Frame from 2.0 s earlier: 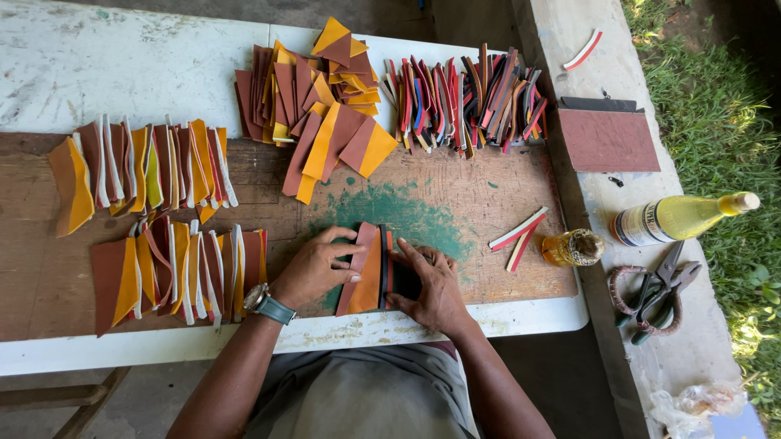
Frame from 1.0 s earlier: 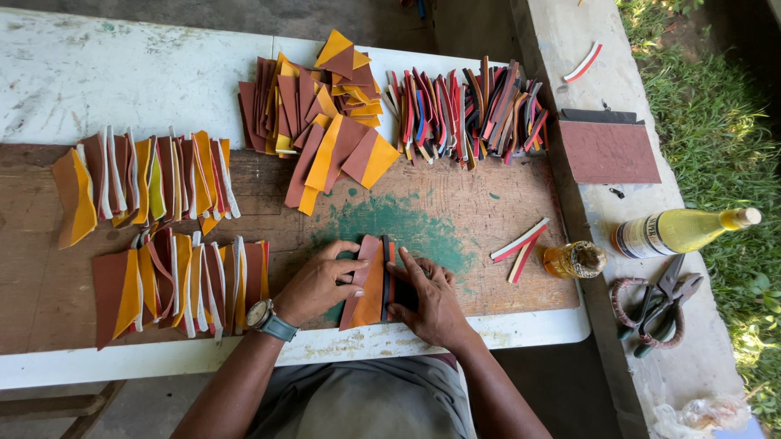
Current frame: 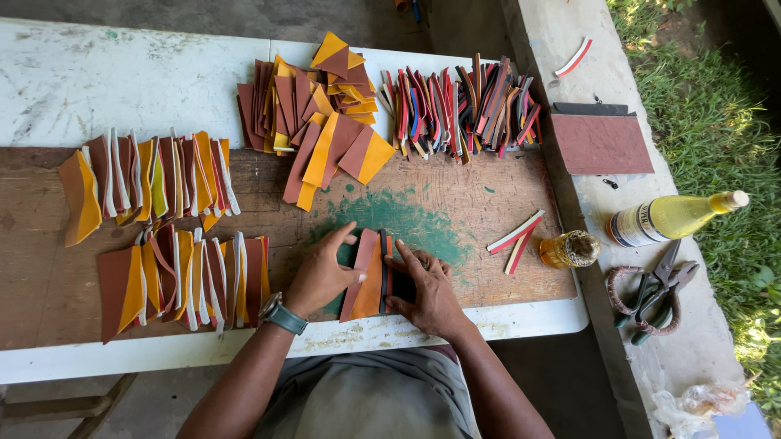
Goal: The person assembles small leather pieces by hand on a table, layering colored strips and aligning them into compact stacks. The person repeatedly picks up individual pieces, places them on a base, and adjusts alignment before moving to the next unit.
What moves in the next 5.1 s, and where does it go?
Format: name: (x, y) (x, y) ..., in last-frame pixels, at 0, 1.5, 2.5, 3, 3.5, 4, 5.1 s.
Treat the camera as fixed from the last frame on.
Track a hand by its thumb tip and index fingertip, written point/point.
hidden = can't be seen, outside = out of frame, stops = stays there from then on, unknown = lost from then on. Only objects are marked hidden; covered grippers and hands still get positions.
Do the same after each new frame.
brown and orange leather piece: (365, 276) (315, 266) (255, 275) stops
brown and yellow leather piece: (332, 149) (332, 149) (332, 149) (321, 163) (357, 241) (361, 244) (384, 243)
red and white leather strip: hidden hidden hidden hidden hidden (441, 192) (473, 194)
red, white and black leather strip: hidden hidden hidden hidden hidden (454, 198) (480, 195)
orange and brown leather strip: hidden hidden hidden hidden hidden (467, 211) (495, 210)
left hand: (363, 273)/(354, 224) (311, 250)/(303, 232) (269, 145)/(249, 124) (340, 137)/(332, 119) (333, 226)/(330, 209) (350, 262)/(336, 269) (378, 257)/(382, 217)
right hand: (389, 304)/(400, 240) (396, 295)/(417, 246) (428, 281)/(434, 256) (430, 277)/(434, 252) (450, 167)/(477, 149) (455, 229)/(493, 190) (473, 223)/(492, 191)

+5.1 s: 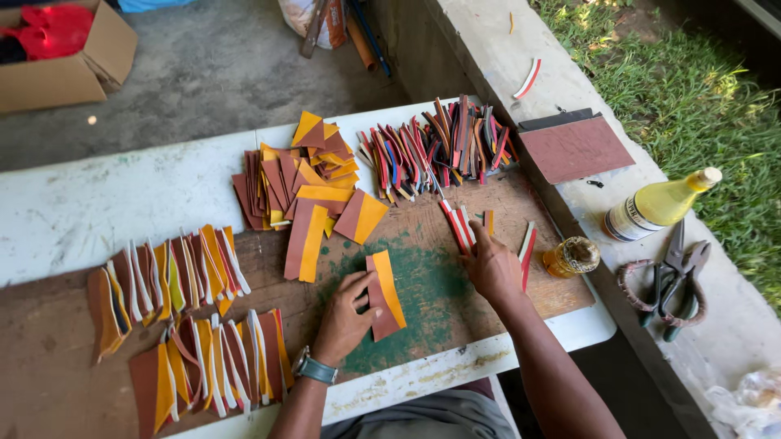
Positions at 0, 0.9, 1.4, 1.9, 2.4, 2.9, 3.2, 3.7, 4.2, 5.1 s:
brown and yellow leather piece: (386, 294) (385, 315) (373, 313) (381, 312) (350, 299) (372, 312) (370, 309) (373, 320) (370, 321) (380, 327)
red and white leather strip: (456, 229) (404, 305) (403, 304) (394, 304) (395, 304) (400, 284) (405, 307) (398, 310) (396, 312) (406, 317)
red, white and black leather strip: (467, 227) (466, 244) stops
left hand: (379, 310)/(375, 271) (380, 328)/(382, 291) (366, 327)/(366, 290) (372, 326)/(372, 288) (373, 334)/(372, 336) (359, 302)/(357, 287) (360, 316)/(359, 282) (359, 323)/(363, 290) (356, 323)/(359, 290) (364, 331)/(371, 298)
right hand: (464, 257)/(474, 222) (426, 300)/(424, 263) (409, 316)/(413, 263) (405, 329)/(403, 276) (410, 322)/(402, 270) (417, 292)/(425, 254) (419, 314)/(419, 265) (397, 334)/(398, 279) (397, 337)/(384, 292) (407, 342)/(414, 285)

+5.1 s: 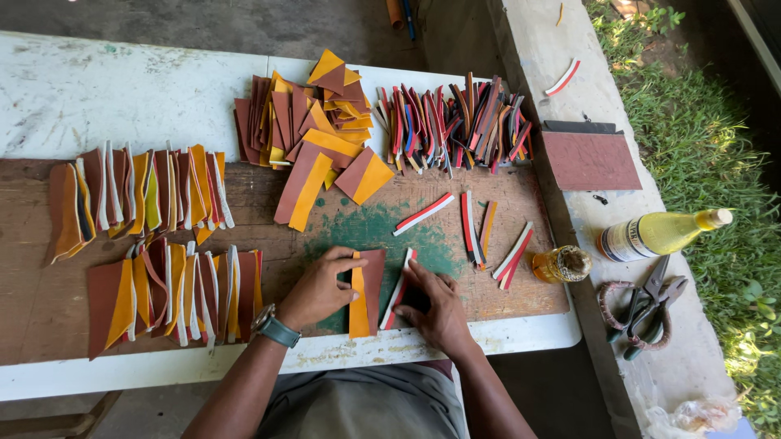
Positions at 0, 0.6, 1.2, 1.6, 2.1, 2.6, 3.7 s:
brown and yellow leather piece: (366, 293) (368, 285) (368, 287) (367, 284) (367, 283) (365, 286) (356, 273)
red and white leather strip: (399, 289) (387, 285) (386, 287) (386, 282) (388, 274) (388, 272) (379, 299)
left hand: (353, 293)/(366, 262) (358, 284)/(370, 253) (366, 305)/(368, 256) (365, 305)/(367, 258) (366, 303)/(369, 256) (367, 305)/(368, 258) (325, 265)/(336, 243)
right hand: (395, 313)/(415, 259) (390, 304)/(402, 258) (387, 309)/(382, 264) (387, 304)/(393, 256) (389, 308)/(382, 264) (381, 302)/(381, 254) (402, 286)/(395, 245)

